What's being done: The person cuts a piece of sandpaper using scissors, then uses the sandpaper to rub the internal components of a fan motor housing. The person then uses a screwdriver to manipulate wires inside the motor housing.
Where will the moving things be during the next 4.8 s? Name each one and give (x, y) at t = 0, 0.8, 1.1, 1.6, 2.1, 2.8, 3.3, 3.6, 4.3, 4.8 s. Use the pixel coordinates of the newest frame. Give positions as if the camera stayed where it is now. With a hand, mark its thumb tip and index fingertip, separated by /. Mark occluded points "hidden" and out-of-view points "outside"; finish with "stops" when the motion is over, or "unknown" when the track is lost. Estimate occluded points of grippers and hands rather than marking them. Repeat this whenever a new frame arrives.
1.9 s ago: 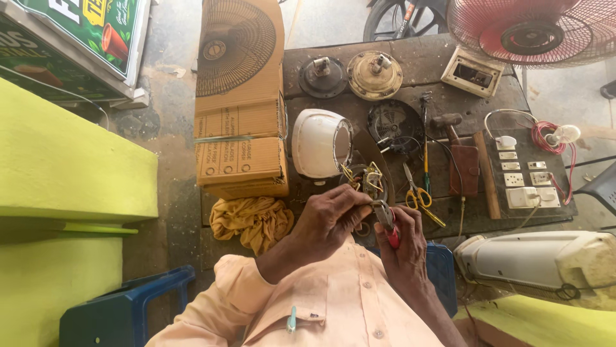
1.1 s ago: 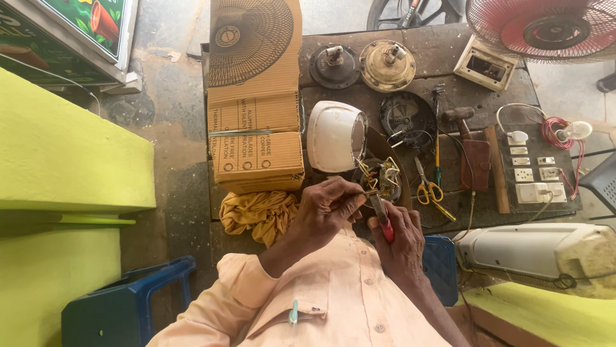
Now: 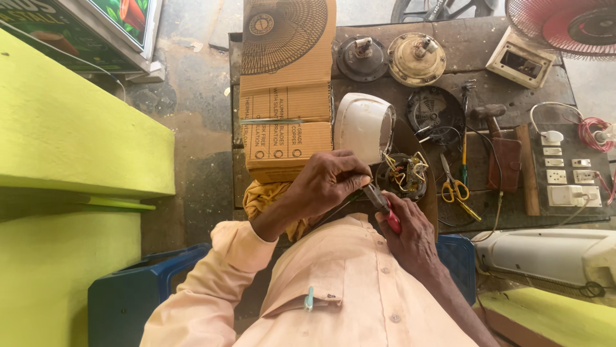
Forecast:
red-handled pliers: (387, 210) (381, 219) (379, 215) (370, 207) (381, 199) (388, 186) (374, 205) (376, 214) (383, 211) (397, 216)
small brass motor part: (369, 183) hidden hidden (351, 182) (359, 163) (377, 159) (369, 166) (364, 170) (349, 183) (349, 183)
left hand: (367, 181)/(369, 176) (361, 186)/(361, 181) (353, 182)/(356, 178) (348, 188)/(358, 184) (356, 169)/(359, 164) (367, 173)/(369, 168) (345, 206)/(364, 194) (342, 209)/(359, 192) (348, 199)/(357, 177) (349, 198)/(361, 177)
right hand: (378, 216)/(385, 195) (374, 223)/(379, 212) (370, 212)/(377, 195) (366, 205)/(370, 193) (378, 195)/(380, 183) (376, 183)/(377, 170) (368, 183)/(367, 169) (359, 197)/(355, 180) (365, 221)/(370, 210) (368, 228)/(369, 206)

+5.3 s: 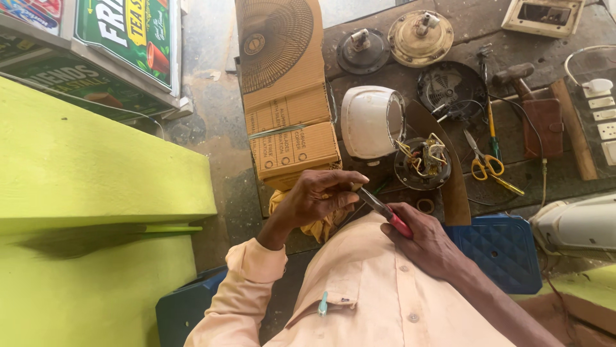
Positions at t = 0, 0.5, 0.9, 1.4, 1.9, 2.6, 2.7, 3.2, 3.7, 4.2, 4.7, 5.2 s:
red-handled pliers: (392, 218) (469, 195) (520, 175) (511, 163) (521, 173) stops
roll of black electrical tape: (424, 205) (424, 205) (424, 205) (424, 205) (426, 202) (428, 196) (430, 198) (494, 283) hidden hidden hidden (452, 146)
small brass motor part: (356, 186) (369, 177) (387, 186) (392, 191) (389, 188) (384, 186) (384, 185) (382, 185) (377, 188) (385, 185) (414, 165) (447, 169)
left hand: (354, 199)/(362, 179) (360, 183)/(366, 175) (381, 187)/(384, 177) (388, 194)/(384, 185) (389, 195)/(387, 188) (380, 191)/(380, 187) (381, 191)/(382, 186) (378, 193)/(379, 188) (372, 196)/(375, 190) (379, 193)/(383, 185) (401, 178)/(408, 169) (438, 174)/(443, 136)
right hand: (384, 228)/(385, 209) (443, 197)/(448, 192) (501, 188)/(525, 177) (500, 179)/(517, 161) (417, 215)/(417, 216) (429, 215)/(429, 199) (431, 217)/(431, 200) (495, 264)/(485, 255) outside outside outside (447, 171)/(449, 150)

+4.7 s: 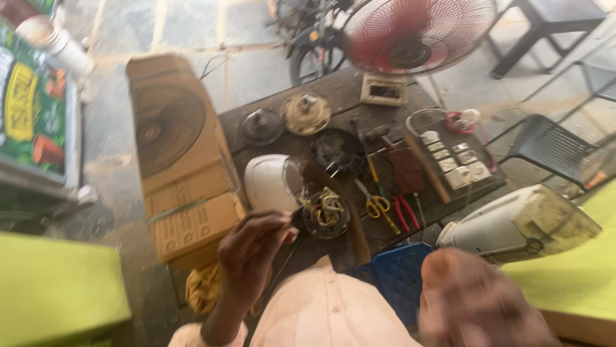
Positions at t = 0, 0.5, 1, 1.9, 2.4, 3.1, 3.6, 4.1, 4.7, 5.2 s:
roll of black electrical tape: hidden (316, 200) (306, 206) (307, 212) (295, 203) (295, 212) (293, 217) (292, 203) (293, 212) (300, 209)
small brass motor part: (292, 221) (308, 219) (299, 213) (294, 215) (287, 206) (289, 211) (286, 210) (283, 209) (287, 214) hidden
left hand: (284, 234)/(288, 225) (304, 224)/(298, 195) (296, 220)/(292, 198) (290, 212)/(295, 203) (291, 219)/(285, 205) (288, 215)/(278, 206) (286, 214)/(279, 209) (291, 222)/(279, 203) (288, 219)/(281, 211) (290, 220)/(293, 205)
right hand: (445, 292)/(441, 306) (318, 220)/(316, 204) (318, 224)/(311, 211) (320, 201)/(300, 200) (309, 196)/(289, 195) (302, 220)/(295, 218) (299, 229)/(296, 231) (303, 199)/(285, 203) (300, 221)/(288, 215) (304, 220)/(300, 209)

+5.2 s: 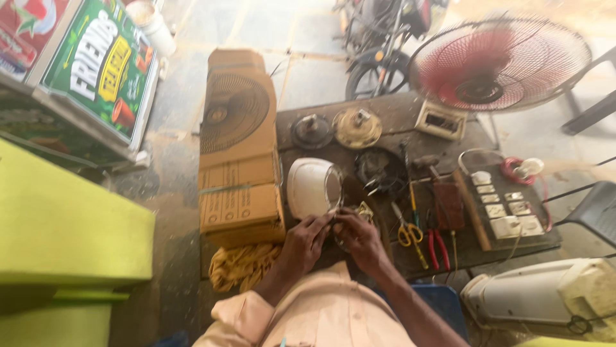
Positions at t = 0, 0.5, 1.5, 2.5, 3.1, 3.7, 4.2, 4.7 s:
roll of black electrical tape: (336, 218) (334, 226) (341, 227) (324, 233) (326, 221) (326, 223) (326, 224) (328, 227)
left hand: (325, 226)/(331, 212) (323, 226)/(324, 221) (332, 244)/(335, 233) (321, 230)/(319, 224) (321, 220)/(320, 222) (327, 242)/(329, 225) (319, 244)/(325, 224) (326, 237)/(326, 226)
right hand: (337, 230)/(335, 218) (334, 241)/(335, 234) (342, 229)/(338, 231) (336, 244)/(330, 241) (339, 237)/(335, 235) (336, 235)/(335, 231) (333, 234)/(333, 230) (326, 251)/(328, 239)

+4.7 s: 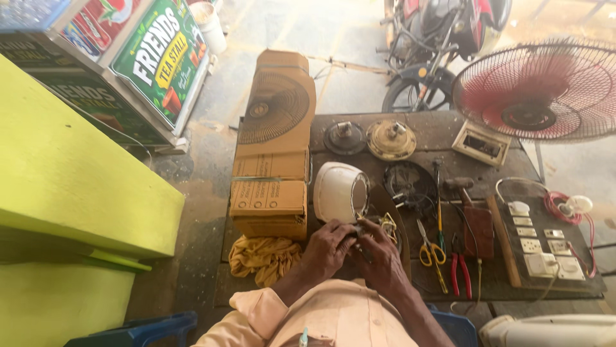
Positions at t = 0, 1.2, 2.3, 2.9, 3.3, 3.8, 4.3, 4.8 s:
roll of black electrical tape: (357, 229) hidden (434, 279) (419, 275) stops
small brass motor part: hidden hidden hidden (366, 263) (383, 269) (387, 267) (406, 251) (403, 242)
left hand: (353, 239)/(354, 229) (349, 254)/(352, 249) (348, 255)/(351, 248) (365, 265)/(366, 260) (382, 274)/(382, 264) (389, 271)/(396, 257) (407, 225)/(412, 221) (394, 228)/(395, 231)
right hand: (350, 253)/(354, 242) (352, 265)/(361, 261) (429, 279)/(436, 281) (412, 281)/(419, 274) (412, 274)/(411, 270) (391, 275)/(389, 271) (407, 251)/(409, 248) (405, 245)/(407, 245)

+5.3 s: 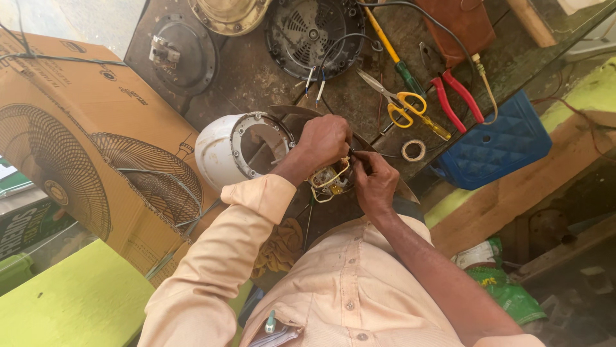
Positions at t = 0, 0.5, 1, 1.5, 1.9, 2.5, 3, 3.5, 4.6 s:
left hand: (341, 146)/(345, 144) (342, 148)/(343, 146) (341, 151)/(339, 151) (342, 154)/(343, 154) (343, 158)/(343, 156) (344, 159)/(342, 154) (349, 160)/(340, 152) (332, 132)/(330, 129) (341, 146)/(337, 137)
right hand: (356, 159)/(358, 153) (354, 159)/(356, 156) (353, 160)/(355, 160) (351, 163)/(353, 163) (350, 163)/(352, 164) (353, 164)/(351, 163) (354, 160)/(355, 164) (357, 164)/(354, 157) (349, 156)/(349, 154)

